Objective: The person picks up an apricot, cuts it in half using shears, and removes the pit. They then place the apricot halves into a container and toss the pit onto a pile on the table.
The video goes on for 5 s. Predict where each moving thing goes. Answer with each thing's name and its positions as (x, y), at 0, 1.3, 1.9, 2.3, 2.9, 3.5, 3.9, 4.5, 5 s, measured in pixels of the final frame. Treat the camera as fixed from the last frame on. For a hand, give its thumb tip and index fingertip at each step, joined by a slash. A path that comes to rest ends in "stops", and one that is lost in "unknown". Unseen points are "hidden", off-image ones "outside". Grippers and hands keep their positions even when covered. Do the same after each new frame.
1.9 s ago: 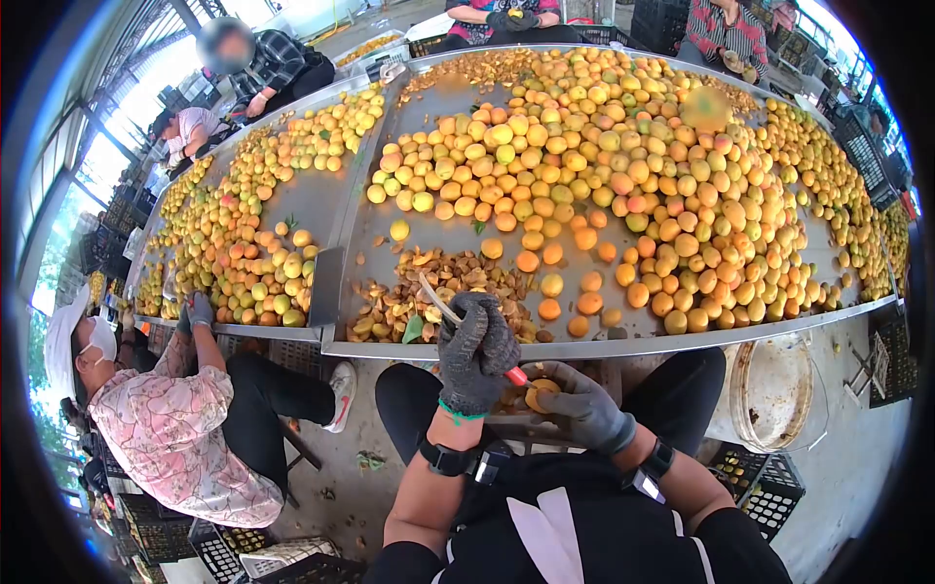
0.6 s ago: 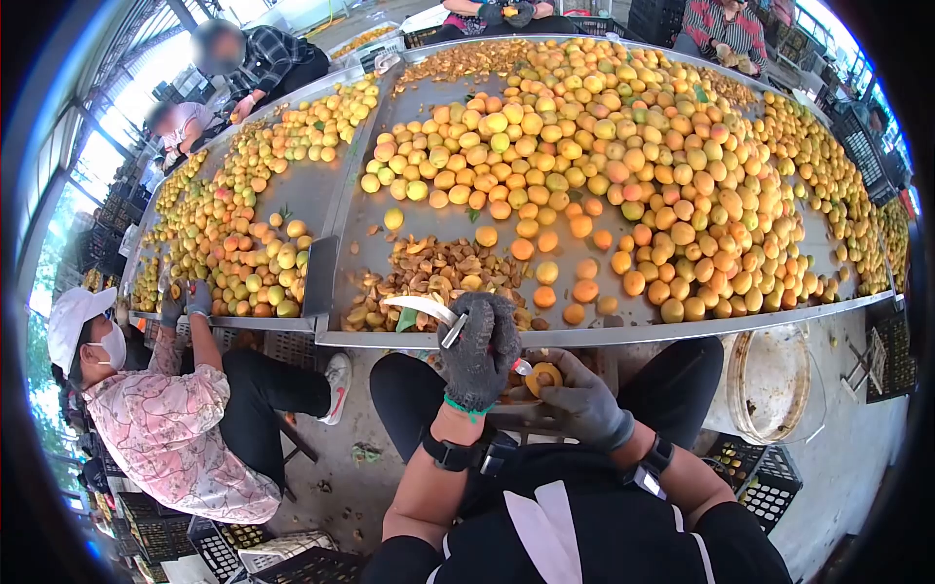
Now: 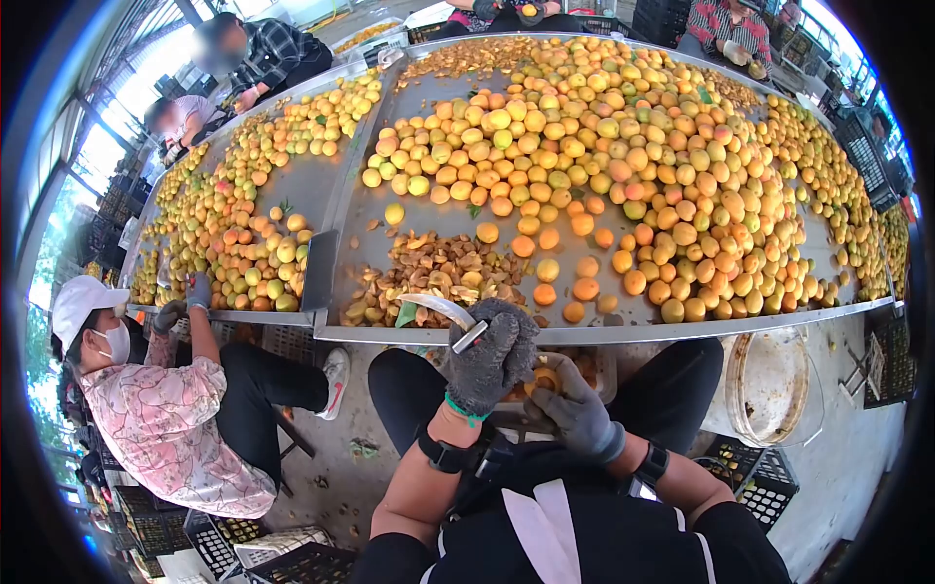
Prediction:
red-handled curved cutting tool: (473, 327) (473, 296) (410, 297) (418, 313) (478, 330) (551, 352) (553, 355) (559, 370) (554, 359)
cut yellow-orange apricot: (542, 383) (528, 364) (527, 321) (554, 371) hidden hidden hidden hidden hidden
yellow-orange apricot: (587, 267) (587, 267) (587, 267) (587, 267) (593, 266) (591, 334) (608, 345) (608, 355) (588, 342)
left hand: (508, 319)/(516, 323) (494, 274)/(504, 287) (415, 270)/(432, 275) (417, 285)/(433, 292) (499, 308)/(503, 319) (564, 363)/(553, 352) (563, 374)/(550, 355) (546, 383)/(544, 363) (555, 375)/(539, 362)
right hand: (538, 393)/(529, 363) (523, 355)/(520, 345) (523, 301)/(513, 307) (546, 359)/(535, 357) (581, 270)/(590, 249) (575, 334)/(563, 321) (595, 364)/(593, 325) (592, 367)/(593, 335) (572, 351)/(569, 327)

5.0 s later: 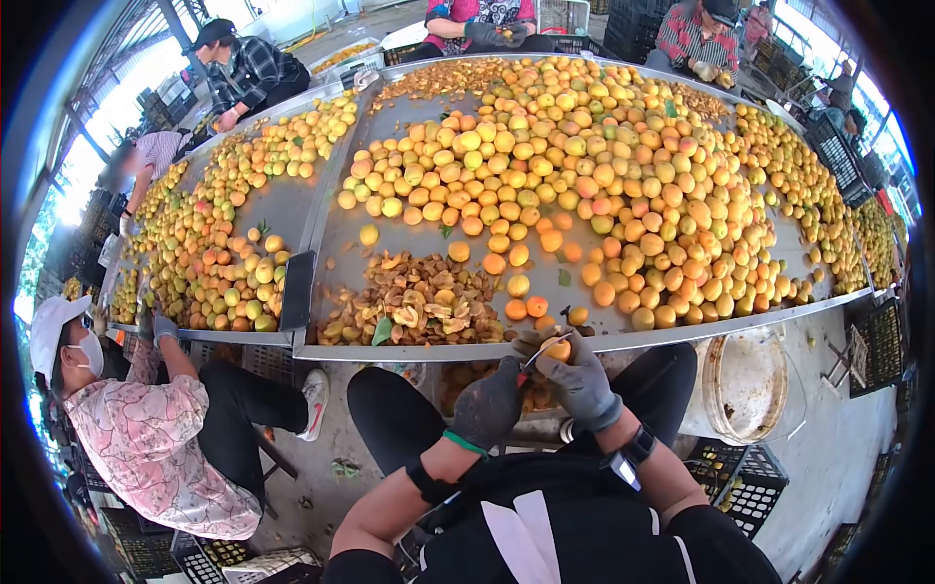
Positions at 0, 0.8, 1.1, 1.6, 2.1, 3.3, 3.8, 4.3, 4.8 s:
red-handled curved cutting tool: (526, 369) (522, 365) (520, 361) (522, 357) (513, 363) (513, 355) (503, 354) (493, 352) (461, 336)
yellow-orange apricot: (557, 350) (541, 349) (542, 345) (539, 342) (533, 346) (541, 336) (539, 389) (562, 388) (521, 414)
left hand: (528, 385)/(512, 372) (518, 379)/(506, 353) (511, 378)/(505, 352) (510, 371)/(506, 345) (504, 373)/(505, 352) (527, 374)/(520, 357) (531, 372)/(524, 357) (516, 369)/(509, 355) (499, 355)/(502, 339)
right hand: (543, 360)/(539, 338) (548, 346)/(528, 337) (549, 342)/(531, 332) (545, 343)/(525, 332) (541, 350)/(522, 344) (548, 343)/(537, 324) (532, 379)/(521, 372) (551, 389)/(545, 376) (511, 392)/(497, 397)

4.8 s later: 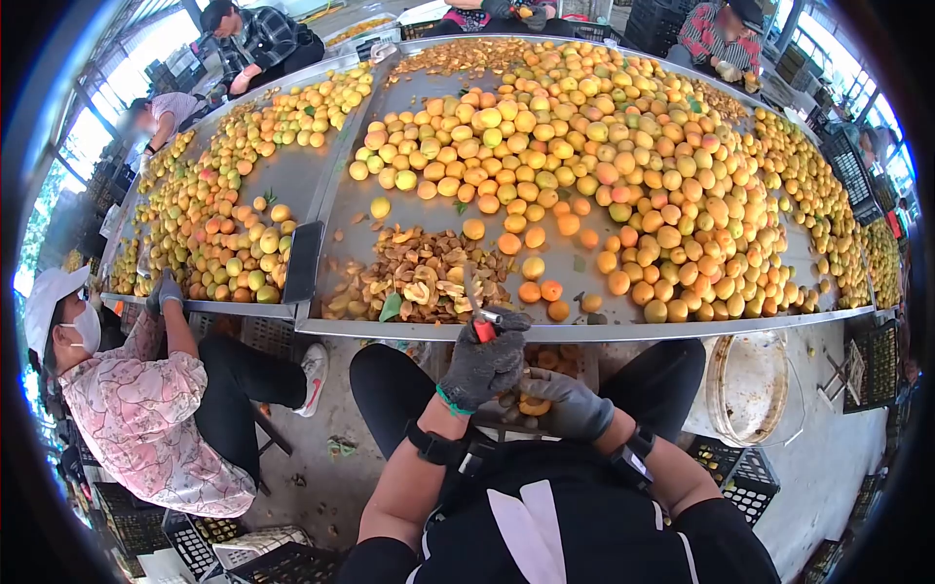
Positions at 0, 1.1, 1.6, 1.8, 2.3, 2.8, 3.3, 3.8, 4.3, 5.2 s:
red-handled curved cutting tool: (479, 317) (451, 321) (440, 325) (435, 327) (446, 327) (459, 326) (489, 326) (418, 291) (372, 319) (499, 349)
yellow-orange apricot: (535, 401) (528, 382) (525, 383) (526, 383) (521, 388) (516, 396) (512, 406) (496, 365) (519, 370) hidden
reddish-orange apricot: (551, 291) (551, 291) (551, 291) (551, 291) (551, 291) (551, 291) (551, 291) (551, 291) (551, 291) (539, 325)
left hand: (518, 339)/(521, 322) (477, 303)/(475, 308) (465, 308)/(464, 312) (457, 310)/(459, 314) (476, 313)/(476, 321) (485, 313)/(485, 324) (535, 338)/(527, 345) (412, 259)/(435, 267) (359, 295)/(375, 297) (505, 357)/(493, 347)
right hand: (525, 378)/(510, 382) (529, 385)/(511, 362) (521, 390)/(511, 368) (520, 390)/(509, 366) (516, 395)/(508, 379) (509, 404)/(502, 385) (500, 410)/(490, 402) (491, 352)/(476, 356) (512, 376)/(509, 375) (524, 335)/(520, 322)

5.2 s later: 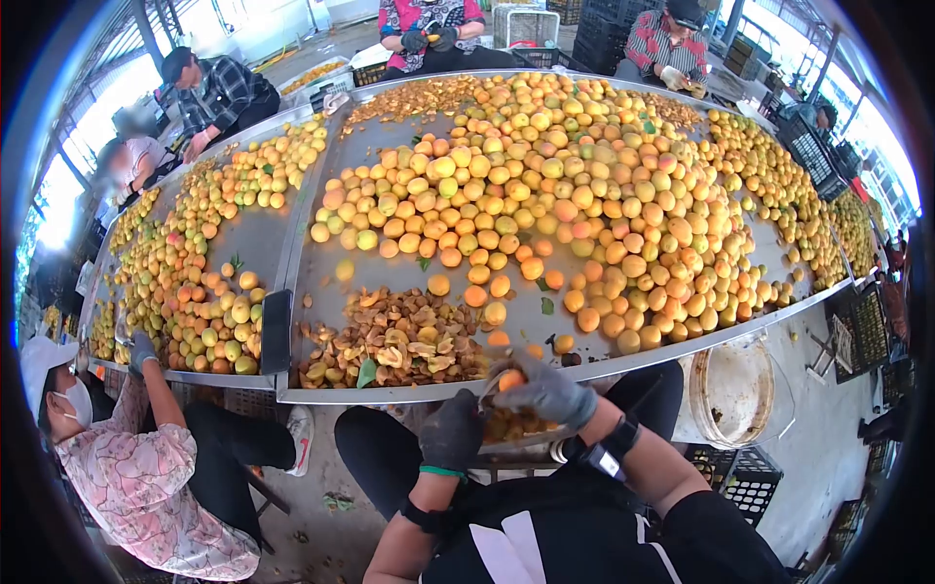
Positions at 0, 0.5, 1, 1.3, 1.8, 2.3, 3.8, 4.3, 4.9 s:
red-handled curved cutting tool: (476, 404) (480, 394) (509, 415) (502, 407) (518, 425) (513, 431) (484, 402) (481, 399) (463, 397)
reddish-orange apricot: (511, 381) (536, 375) (554, 395) (563, 384) (562, 401) (556, 405) (498, 383) (495, 384) (504, 382)
left hand: (483, 411)/(470, 402) (501, 408)/(498, 410) (521, 432)/(513, 413) (515, 425)/(514, 420) (529, 444)/(518, 430) (528, 446)/(518, 427) (493, 415)/(481, 403) (477, 413)/(468, 397) (490, 421)/(485, 410)
right hand: (498, 393)/(492, 380) (549, 368)/(533, 357) (546, 388)/(533, 386) (563, 393)/(549, 376) (558, 419)/(551, 386) (556, 424)/(546, 388) (503, 378)/(484, 366) (495, 389)/(481, 379) (507, 393)/(497, 373)

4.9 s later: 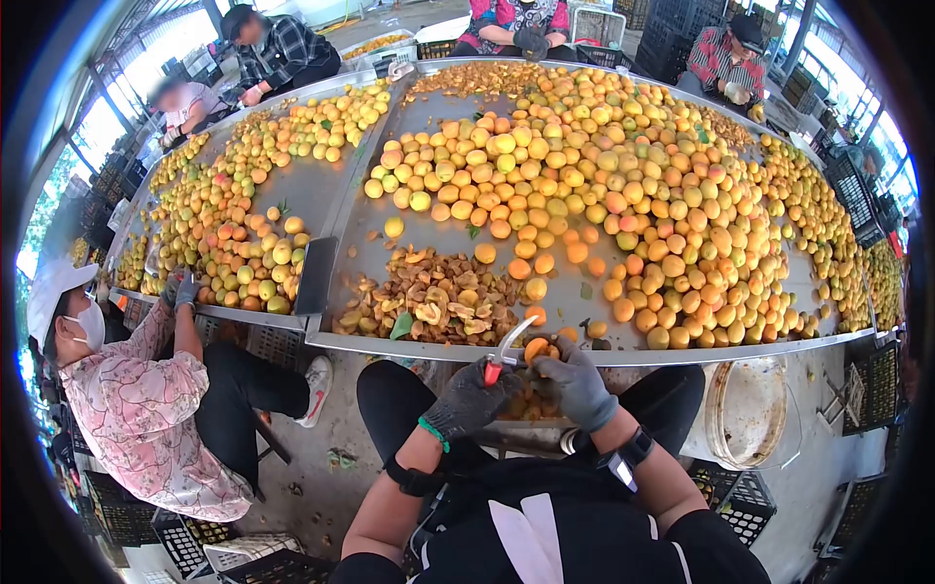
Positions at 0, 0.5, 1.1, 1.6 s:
red-handled curved cutting tool: (497, 359) (490, 352) (491, 345) (456, 343)
reddish-orange apricot: (539, 350) (532, 365) (526, 350) (519, 322)
left hand: (520, 386)/(516, 376) (519, 378)/(508, 350) (525, 370)/(515, 339) (492, 360)/(484, 345)
right hand: (540, 361)/(534, 341) (530, 375)/(521, 350) (522, 348)/(519, 338) (524, 324)/(515, 309)

